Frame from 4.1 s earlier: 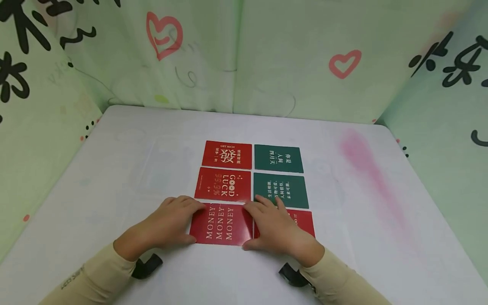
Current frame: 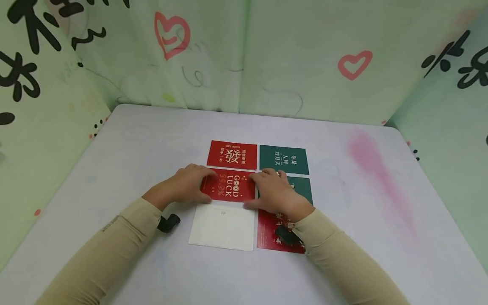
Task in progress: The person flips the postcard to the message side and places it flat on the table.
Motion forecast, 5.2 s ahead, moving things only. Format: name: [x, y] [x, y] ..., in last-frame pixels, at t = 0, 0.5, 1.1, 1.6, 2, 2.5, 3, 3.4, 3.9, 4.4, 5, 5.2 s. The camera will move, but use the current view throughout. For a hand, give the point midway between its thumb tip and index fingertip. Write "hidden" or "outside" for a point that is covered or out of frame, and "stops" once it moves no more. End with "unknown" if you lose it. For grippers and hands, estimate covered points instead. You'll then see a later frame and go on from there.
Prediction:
red GOOD LUCK postcard: [229, 186] [229, 183] [230, 177] [232, 173] [231, 174] [230, 179] [228, 186] [227, 188] stops
left hand: [222, 187] [220, 187] [218, 174] [214, 165] [217, 163] [219, 172] [217, 178] [216, 180] [214, 182] [221, 163] [222, 157] [221, 158]
right hand: [254, 191] [252, 188] [258, 179] [266, 167] [263, 169] [258, 178] [256, 186] [254, 188] [254, 187] [257, 171] [256, 162] [255, 163]

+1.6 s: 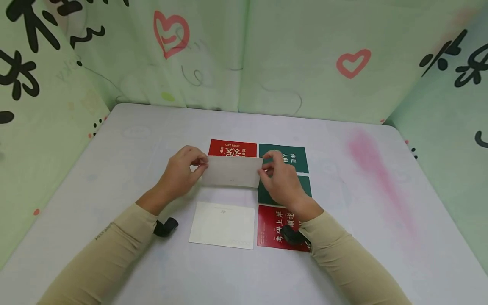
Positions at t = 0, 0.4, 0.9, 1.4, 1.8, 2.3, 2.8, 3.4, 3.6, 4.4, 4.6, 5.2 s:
red GOOD LUCK postcard: [232, 172] [231, 172] [230, 178] [228, 185] stops
left hand: [214, 164] [217, 162] [219, 171] [217, 177] [215, 179] [214, 181] [221, 162] stops
right hand: [266, 166] [263, 168] [258, 177] [256, 185] [254, 187] [254, 186] [257, 169] [256, 161] stops

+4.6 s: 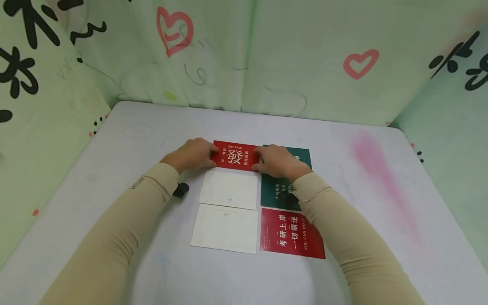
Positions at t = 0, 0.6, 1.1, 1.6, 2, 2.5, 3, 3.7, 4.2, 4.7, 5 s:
red postcard with large 發 character: [235, 156] [235, 157] [235, 156] [236, 155] [236, 152] [236, 144] [237, 148] [235, 154] [235, 157] stops
left hand: [224, 158] [224, 159] [224, 159] [225, 159] [221, 150] [216, 135] [223, 146] [225, 155] stops
right hand: [260, 160] [258, 163] [258, 161] [258, 160] [263, 153] [270, 140] [262, 148] [259, 156] [259, 159] stops

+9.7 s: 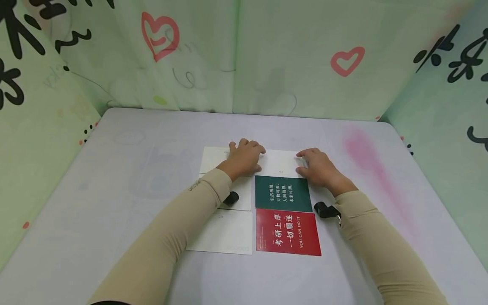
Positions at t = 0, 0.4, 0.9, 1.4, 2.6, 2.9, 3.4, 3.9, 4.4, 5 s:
green postcard with four text lines: [283, 193] [283, 193] [283, 193] [283, 194] [288, 187] [293, 182] [291, 179] [285, 189] [283, 192] [283, 193]
left hand: [269, 160] [268, 161] [276, 168] [273, 200] [271, 185] [272, 172] [273, 174] [271, 184] [270, 189] [269, 192]
right hand: [303, 162] [303, 162] [307, 170] [305, 199] [314, 188] [320, 179] [321, 177] [311, 187] [309, 190] [309, 191]

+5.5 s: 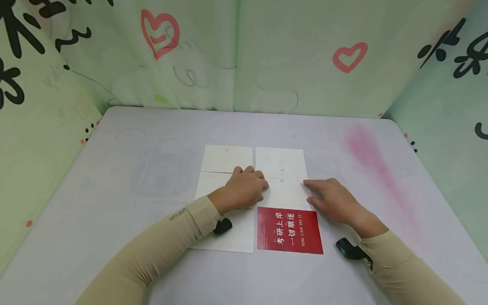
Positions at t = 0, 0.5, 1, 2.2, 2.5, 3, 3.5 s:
red YOU CAN DO IT postcard: [289, 230] [289, 230] [289, 231] [299, 221] [295, 217] [290, 226] [289, 232]
left hand: [271, 192] [273, 192] [273, 221] [275, 207] [272, 200] [270, 211] [269, 218]
right hand: [311, 190] [312, 192] [316, 220] [327, 219] [332, 211] [320, 220] [317, 225]

